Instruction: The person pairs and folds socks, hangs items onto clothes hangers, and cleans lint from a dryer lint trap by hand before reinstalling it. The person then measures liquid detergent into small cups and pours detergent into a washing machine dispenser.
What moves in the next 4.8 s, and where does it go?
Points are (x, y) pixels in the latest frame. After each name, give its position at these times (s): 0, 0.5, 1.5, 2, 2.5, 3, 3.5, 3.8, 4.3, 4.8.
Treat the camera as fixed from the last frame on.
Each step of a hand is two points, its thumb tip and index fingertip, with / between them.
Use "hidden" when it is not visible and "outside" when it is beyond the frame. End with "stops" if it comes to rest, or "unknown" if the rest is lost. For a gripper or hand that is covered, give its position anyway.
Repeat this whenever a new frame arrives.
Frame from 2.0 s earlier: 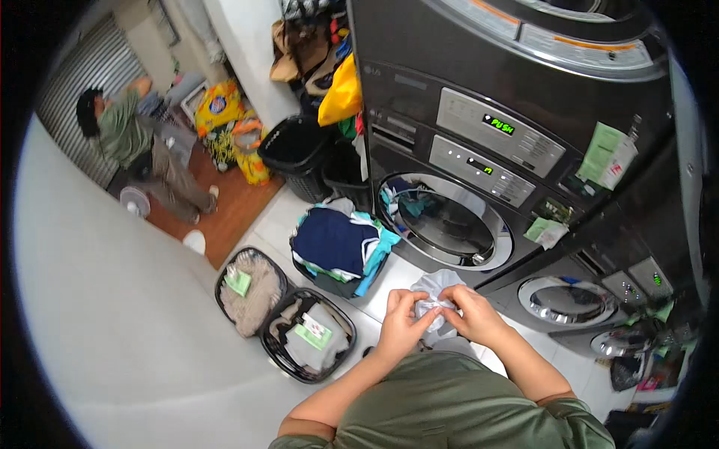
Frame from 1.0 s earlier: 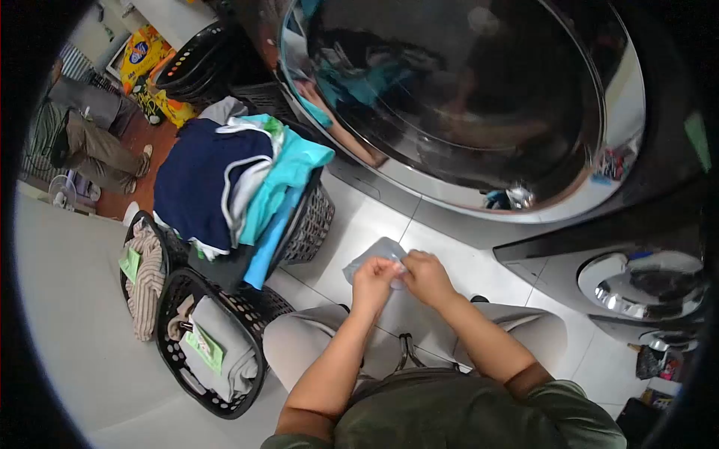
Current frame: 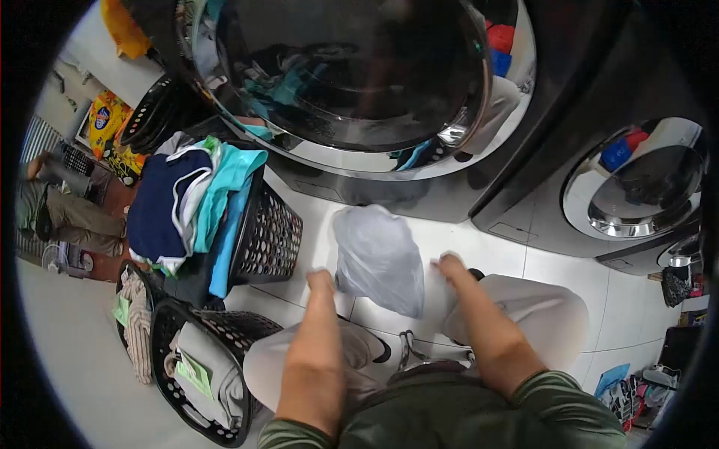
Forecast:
light grey mesh laundry bag: (379, 258) (382, 252) (352, 270) (282, 329) (315, 323) (451, 263) stops
black ankle sock: hidden hidden hidden hidden hidden (376, 257) (339, 240) (321, 217) (293, 235) (287, 236)
black ankle sock: hidden hidden (346, 249) (346, 249) (346, 249) (346, 249) (346, 249) (346, 249) (346, 249) (356, 232)
left hand: (320, 265)/(319, 262) (346, 287)/(342, 285) (187, 242)/(192, 245) (198, 334)/(200, 324) (251, 282)/(256, 275) (302, 237)/(299, 237) (352, 261)/(344, 233) (290, 220)/(289, 214) (274, 222)/(274, 218) (272, 228)/(267, 232)
right hand: (425, 267)/(438, 265) (412, 296)/(419, 287) (531, 187)/(519, 165) (448, 173)/(432, 165) (373, 307)/(367, 297) (374, 283)/(371, 273) (348, 236)/(341, 238) (362, 213)/(374, 223) (345, 225)/(343, 221) (352, 233)/(353, 227)

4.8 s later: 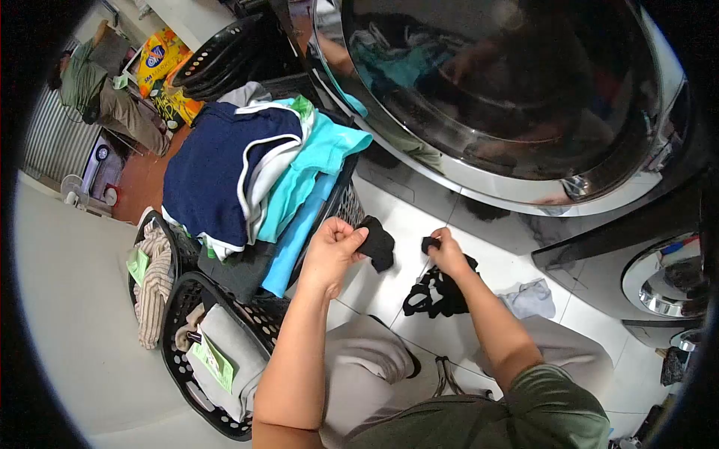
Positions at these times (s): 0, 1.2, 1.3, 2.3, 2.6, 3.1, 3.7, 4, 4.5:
black ankle sock: (377, 242) (364, 295) (336, 235) (219, 145) stops
black ankle sock: (430, 244) (374, 285) (345, 227) (222, 143) stops
black ankle sock: hidden hidden hidden (463, 273) (416, 263) (401, 257) (424, 301) (441, 286) (425, 278)
black ankle sock: hidden hidden hidden hidden hidden (477, 248) (499, 287) (450, 293) (434, 281)
left hand: (364, 231)/(356, 233) (342, 241)/(345, 238) (306, 277)/(311, 247) (434, 273)/(440, 226) (410, 259)/(402, 252) (391, 253)/(393, 245) (411, 291)/(410, 273) (439, 294)/(437, 286) (442, 289)/(437, 286)
right hand: (430, 245)/(431, 238) (362, 303)/(360, 316) (335, 301)/(348, 292) (466, 279)/(465, 267) (469, 246)/(469, 241) (479, 250)/(475, 255) (500, 281)/(504, 278) (457, 282)/(451, 279) (442, 307)/(448, 292)

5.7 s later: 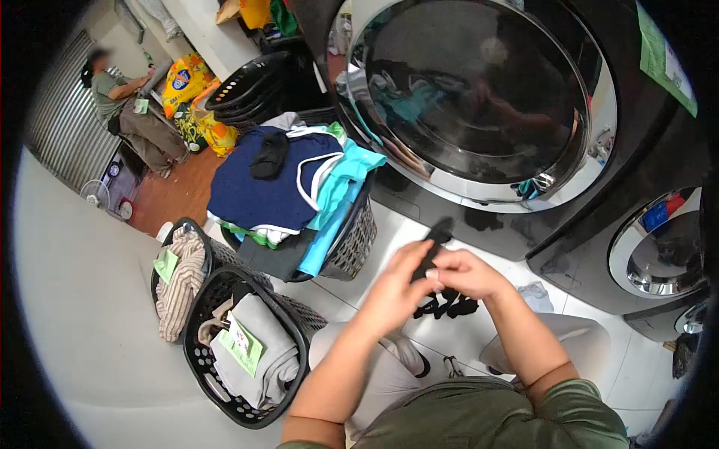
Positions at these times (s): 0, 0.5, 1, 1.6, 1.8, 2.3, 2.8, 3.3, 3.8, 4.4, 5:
black ankle sock: (431, 249) (256, 145) (248, 154) (248, 154) (248, 154) (248, 154) (248, 154) (248, 154) (248, 154) (248, 154) hidden
black ankle sock: (435, 245) (259, 144) (250, 151) (250, 151) (250, 151) (250, 151) (250, 151) (250, 151) (250, 151) (250, 151) hidden
black ankle sock: hidden (468, 279) (465, 280) (426, 232) (426, 235) (435, 245) (430, 238) (435, 242) (447, 240) (431, 260) (274, 146)
black ankle sock: hidden hidden hidden hidden (464, 279) (451, 255) (463, 248) (463, 238) (451, 247) (436, 263) (276, 149)
left hand: (432, 279)/(430, 244) (253, 161)/(259, 156) (450, 262)/(439, 251) (422, 229)/(414, 230) (416, 231)/(410, 230) (444, 244)/(436, 246) (421, 239)/(422, 225) (418, 231)/(415, 221) (451, 262)/(442, 251) (412, 231)/(413, 234) (268, 148)/(267, 136)
right hand: (431, 279)/(426, 284) (477, 282)/(472, 272) (468, 272)/(467, 275) (462, 261)/(467, 251) (466, 282)/(467, 272) (453, 244)/(448, 238) (472, 245)/(470, 240) (464, 273)/(461, 250) (461, 232)/(449, 242) (450, 256)/(442, 249) (467, 235)/(466, 239)

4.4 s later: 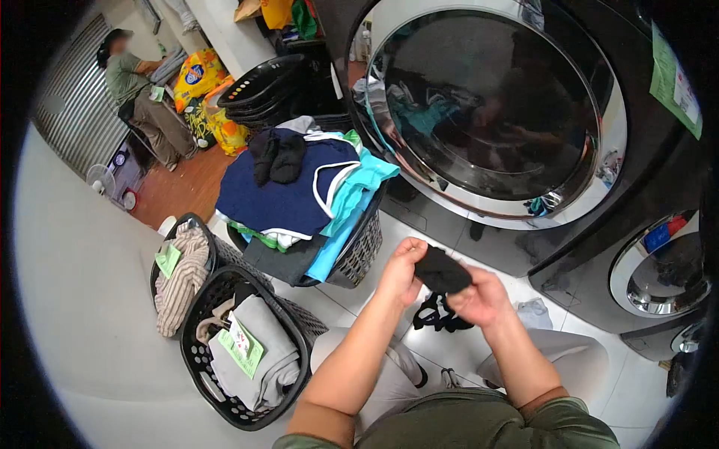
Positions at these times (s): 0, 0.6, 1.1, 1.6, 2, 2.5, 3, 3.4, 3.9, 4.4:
black ankle sock: (442, 272) (290, 148) (281, 154) (281, 154) (281, 154) (281, 154) (281, 154) hidden hidden hidden
black ankle sock: (446, 275) (292, 152) (284, 157) (284, 157) (284, 157) (284, 157) (284, 157) hidden hidden hidden
black ankle sock: hidden hidden (459, 289) (429, 262) (414, 254) (431, 248) (433, 274) (383, 230) (313, 168) (313, 168)
black ankle sock: hidden hidden hidden hidden (451, 306) (437, 258) (437, 278) (386, 233) (316, 170) (316, 170)
black ankle sock: hidden hidden hidden hidden (460, 322) (460, 322) (460, 322) (460, 322) (461, 325) (462, 307)
left hand: (424, 243)/(425, 245) (284, 150)/(284, 138) (339, 193)/(324, 178) (439, 251)/(431, 251) (418, 245)/(423, 242) (433, 250)/(436, 254) (420, 238)/(424, 246) (351, 193)/(357, 166) (388, 206)/(384, 180) (447, 259)/(446, 252)
right hand: (461, 269)/(453, 261) (474, 250)/(472, 253) (458, 293)/(455, 294) (456, 279)/(456, 277) (459, 303)/(461, 302) (440, 258)/(445, 246) (447, 264)/(438, 272) (468, 226)/(453, 218) (461, 318)/(466, 309) (457, 335)/(461, 324)

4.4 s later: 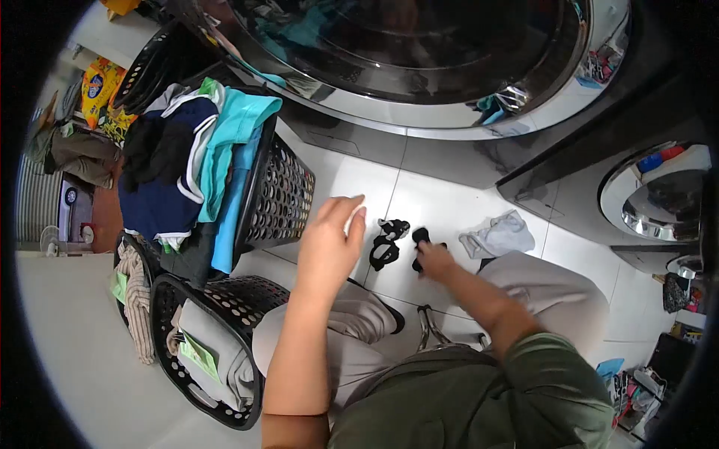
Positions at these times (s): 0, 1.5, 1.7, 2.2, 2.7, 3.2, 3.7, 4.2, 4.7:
black ankle sock: (421, 239) (314, 210) (94, 175) (171, 153) (168, 148) (168, 148) (168, 148) hidden hidden
black ankle sock: (422, 260) (309, 224) (92, 186) (173, 158) (171, 152) (171, 152) (171, 152) hidden hidden
black sock with white heel and toe: (393, 229) (393, 229) (393, 229) (393, 229) (397, 225) (375, 206) (358, 237) (345, 230) (337, 226)
black sock with white heel and toe: (383, 253) (383, 253) (383, 253) (383, 253) (383, 253) (383, 253) (383, 253) (383, 253) (402, 224)
left hand: (361, 211)/(360, 200) (329, 260)/(296, 210) (119, 223)/(81, 196) (164, 158)/(156, 154) (155, 202)/(151, 183) (332, 210)/(333, 214) (348, 224)/(352, 221) (325, 233)/(320, 219) (320, 209)/(320, 196)
right hand: (423, 272)/(425, 258) (333, 253)/(324, 246) (334, 243)/(315, 228) (463, 251)/(463, 248) (404, 233)/(395, 227) (444, 181)/(443, 177) (379, 273)/(379, 227) (382, 232)/(381, 236) (401, 228)/(395, 211)

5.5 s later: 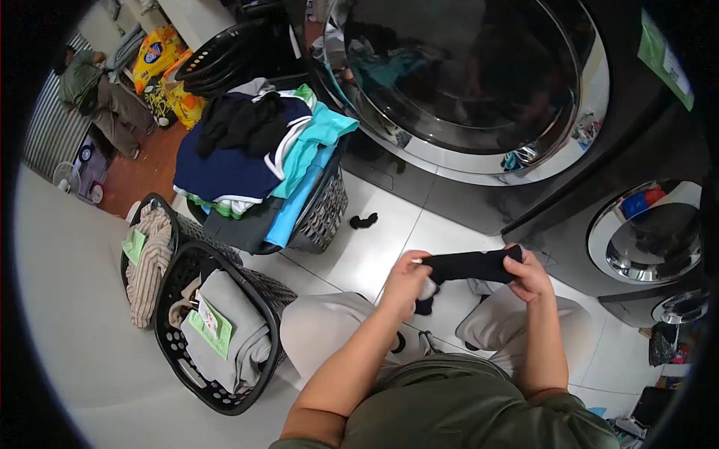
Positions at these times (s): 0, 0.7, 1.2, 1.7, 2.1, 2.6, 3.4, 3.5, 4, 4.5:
black sock with white heel and toe: (427, 295) (428, 296) (409, 263) (430, 268) (446, 264) (448, 249) (436, 271) (431, 271) (415, 293) (396, 315)
black sock with white heel and toe: (470, 266) (493, 255) (497, 259) (440, 286) (448, 288) (446, 278) (477, 292) (478, 294) (471, 302) (410, 315)
left hand: (430, 267)/(430, 258) (422, 248)/(420, 243) (388, 245)/(398, 235) (417, 283)/(407, 234) (421, 277)/(414, 259) (394, 255)/(389, 231) (351, 260)/(354, 259) (339, 268)/(342, 267) (301, 322)/(293, 312) (154, 309)/(153, 313)
right hand: (505, 252)/(505, 251) (542, 231)/(534, 230) (498, 265)/(499, 254) (465, 303)/(468, 259) (479, 306)/(477, 276) (496, 267)/(490, 252) (499, 269)/(502, 265) (510, 246)/(508, 250) (457, 279)/(457, 272) (403, 304)/(403, 291)

